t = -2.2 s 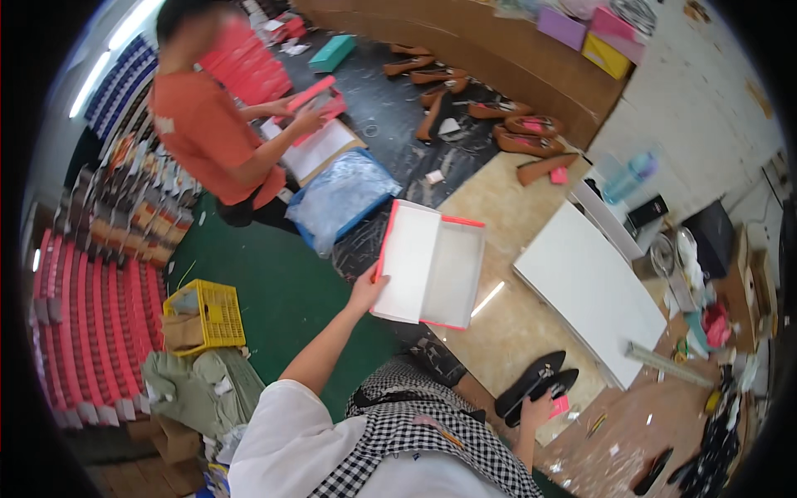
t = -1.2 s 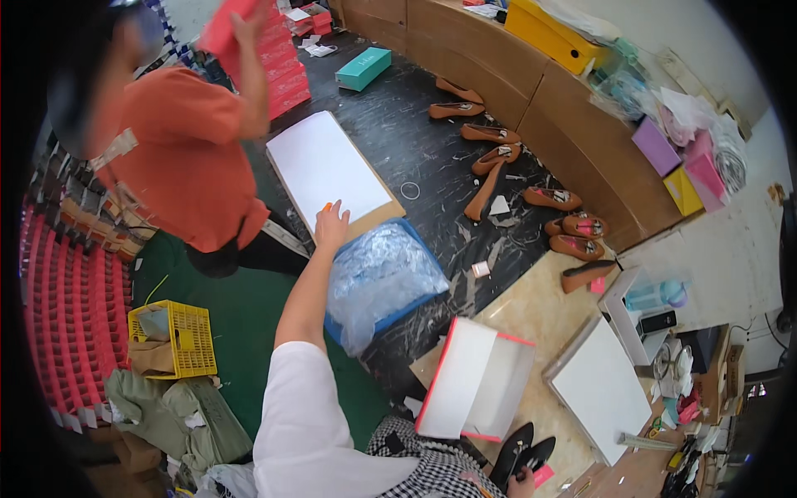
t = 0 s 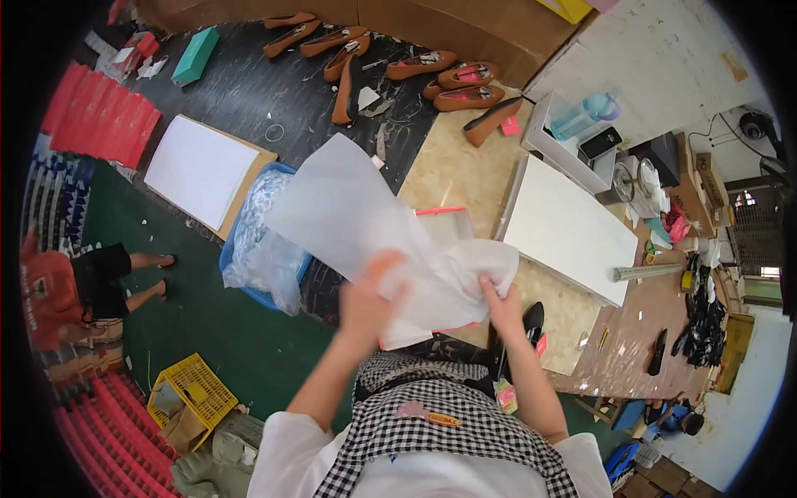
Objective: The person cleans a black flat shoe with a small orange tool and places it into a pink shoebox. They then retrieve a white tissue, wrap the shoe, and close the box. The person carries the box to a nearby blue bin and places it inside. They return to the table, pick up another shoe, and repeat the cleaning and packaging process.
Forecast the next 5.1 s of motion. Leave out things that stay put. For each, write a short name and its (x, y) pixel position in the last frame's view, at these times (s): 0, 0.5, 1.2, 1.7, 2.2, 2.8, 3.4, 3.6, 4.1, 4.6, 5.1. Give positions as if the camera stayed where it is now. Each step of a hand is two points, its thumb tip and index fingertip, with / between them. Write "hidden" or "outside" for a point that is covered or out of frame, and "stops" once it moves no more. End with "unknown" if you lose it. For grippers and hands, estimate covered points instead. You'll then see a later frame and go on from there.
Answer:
black flat shoe: (497, 349) (497, 349) (522, 316) (427, 283) (435, 312) (435, 312) (435, 312) hidden hidden hidden hidden
black flat shoe with pink tag: (530, 329) (530, 329) (530, 329) (530, 329) (531, 328) (528, 290) (450, 277) (457, 272) (446, 275) stops
white tissue paper sheet: (380, 237) (416, 265) (401, 259) (365, 289) (407, 304) (447, 252) (466, 262) stops
left hand: (405, 285)/(398, 257) (332, 227)/(308, 219) (303, 274)/(305, 273) (308, 294)/(311, 289) (394, 278)/(396, 271) (465, 279)/(468, 258) (436, 305)/(425, 259) (445, 303)/(436, 256) (286, 244)/(278, 237) (277, 237)/(279, 237) (249, 240)/(253, 233)
right hand: (481, 279)/(481, 276) (504, 258)/(502, 250) (497, 346)/(522, 315) (426, 308)/(433, 279) (512, 347)/(523, 338) (539, 300)/(537, 299) (445, 292)/(447, 289) (443, 278)/(444, 274) (503, 284)/(497, 277) (502, 302)/(494, 297) (505, 308)/(498, 304)

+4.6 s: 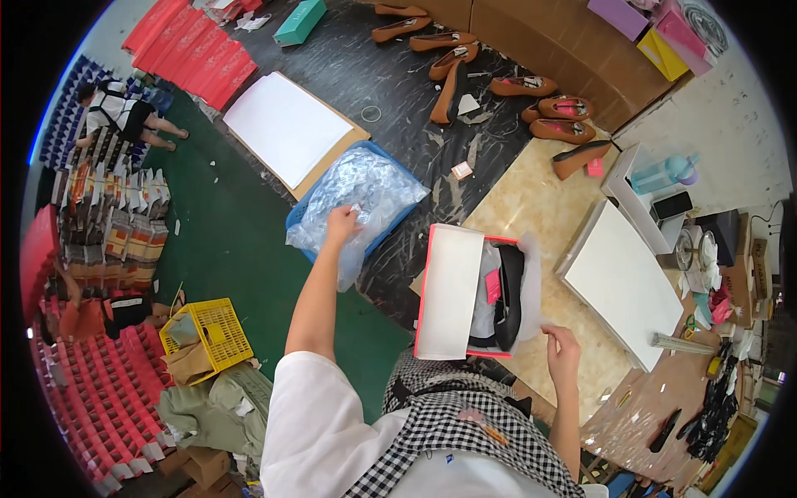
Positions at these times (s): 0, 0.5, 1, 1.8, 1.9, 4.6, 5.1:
pink shoebox: (471, 294) (471, 294) (471, 294) (515, 297) (508, 293) outside outside
small white sachet: hidden (333, 203) (472, 277) hidden hidden hidden hidden
left hand: (358, 210)/(360, 211) (333, 203)/(338, 198) (466, 277)/(473, 255) (532, 321)/(537, 289) (531, 321)/(536, 288) unknown
right hand: (553, 336)/(547, 328) (554, 342)/(548, 336) (556, 323)/(558, 309) (544, 334)/(536, 328) (532, 334)/(524, 331) outside outside

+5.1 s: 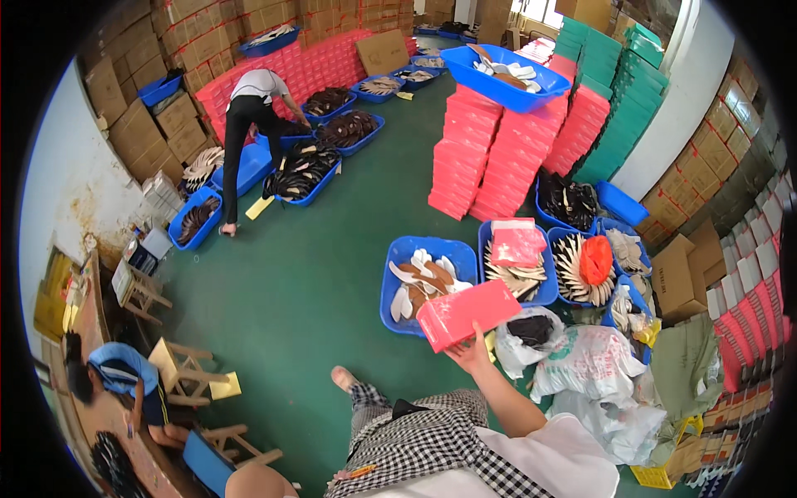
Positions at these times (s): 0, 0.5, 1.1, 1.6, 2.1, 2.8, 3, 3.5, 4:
pink shoebox: (468, 314) (437, 276) (408, 168) (400, 143) (399, 129) (385, 127) stops
right hand: (476, 321)/(459, 330) (436, 276)/(426, 290) (414, 170)/(398, 180) (405, 136)/(395, 149) (403, 121)/(397, 133) (390, 118)/(386, 130) stops

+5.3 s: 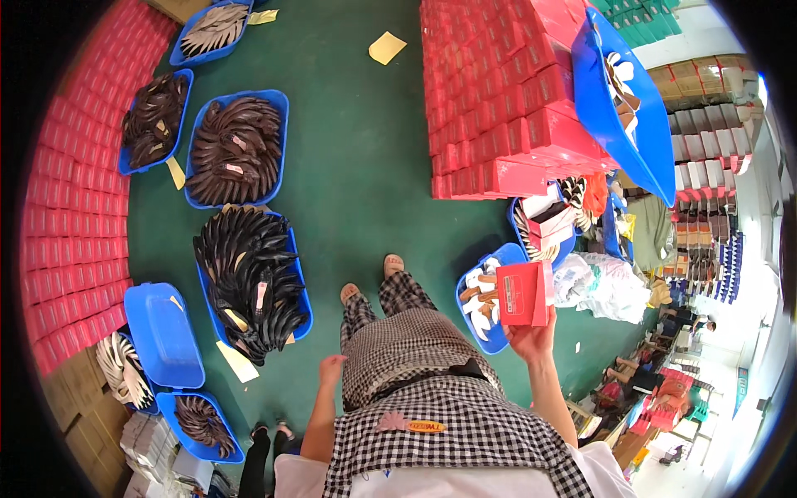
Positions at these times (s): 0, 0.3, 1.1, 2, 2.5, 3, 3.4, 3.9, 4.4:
pink shoebox: (524, 293) (494, 289) (391, 271) (521, 192) (529, 190) (531, 182) stops
left hand: (342, 356)/(346, 357) (344, 331)/(346, 333) (346, 317)/(328, 304) (330, 317)/(315, 305) (324, 312)/(309, 302) (283, 240)/(281, 243) (387, 210)/(384, 215) (497, 292)/(492, 284) (535, 232)/(528, 224)
right hand: (557, 303)/(523, 293) (530, 298)/(496, 298) (429, 287)/(414, 308) (541, 210)/(527, 207) (533, 204)/(521, 209) (378, 385)/(376, 381) (367, 402)/(361, 399) (436, 421)/(430, 419) (493, 328)/(488, 326)

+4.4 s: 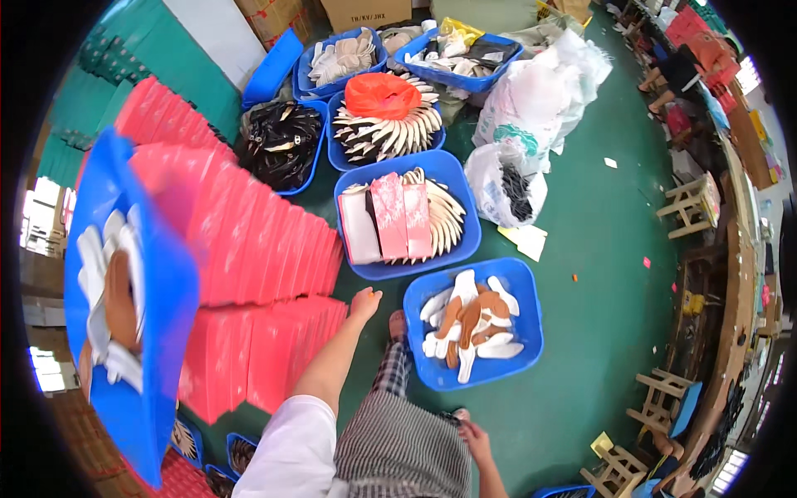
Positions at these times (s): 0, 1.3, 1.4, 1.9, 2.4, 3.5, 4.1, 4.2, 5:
pink shoebox: (376, 220) (403, 219) (405, 216) (393, 226) (406, 303) (384, 352) (411, 318) (424, 319) (391, 340)
bundle of black insoles: hidden (435, 219) (435, 219) (425, 232) (429, 300) (444, 315) (448, 346) (457, 357) (478, 362)
black insole: hidden (416, 203) (416, 203) (404, 211) (415, 283) (413, 332) (476, 280) (488, 286) (425, 295)
left hand: (380, 290)/(370, 287) (430, 255)/(434, 250) (429, 255)/(434, 250) (420, 269)/(425, 261) (436, 347)/(437, 341) (417, 390)/(416, 386) (436, 382)/(434, 376) (450, 379)/(454, 370) (423, 385)/(434, 372)
right hand: (463, 426)/(464, 420) (448, 227)/(449, 221) (448, 226)/(450, 217) (438, 227)/(437, 216) (439, 324)/(444, 323) (462, 341)/(473, 315) (468, 384)/(474, 372) (477, 383)/(492, 360) (490, 373)/(501, 347)

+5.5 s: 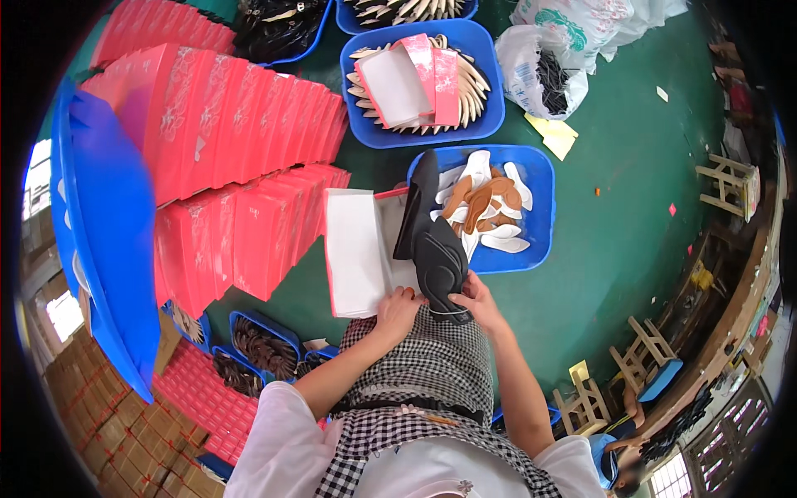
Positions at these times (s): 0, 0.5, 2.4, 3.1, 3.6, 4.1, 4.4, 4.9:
pink shoebox: (376, 251) (409, 267) (413, 251) (558, 331) (522, 264) (526, 304) (500, 339) (529, 318)
bundle of black insoles: (442, 270) (470, 324) (394, 90) (394, 90) (394, 90) hidden hidden hidden
black insole: (417, 203) (466, 237) (473, 232) (588, 291) (588, 291) (588, 291) (552, 261) (589, 301)
black insole: hidden hidden (439, 334) (544, 425) (563, 424) (565, 345) (553, 275) (580, 314)
left hand: (414, 307)/(420, 299) (434, 331)/(437, 323) (429, 337)/(426, 329) (510, 375)/(506, 369) (513, 312)/(504, 299) (519, 357)/(526, 344) (511, 375)/(511, 363) (537, 361)/(535, 350)
right hand: (450, 297)/(452, 271) (493, 338)/(483, 321) (450, 342)/(451, 329) (526, 424)/(535, 418) (572, 422)/(580, 417) (561, 323)/(562, 310) (541, 263)/(540, 253) (568, 303)/(565, 301)

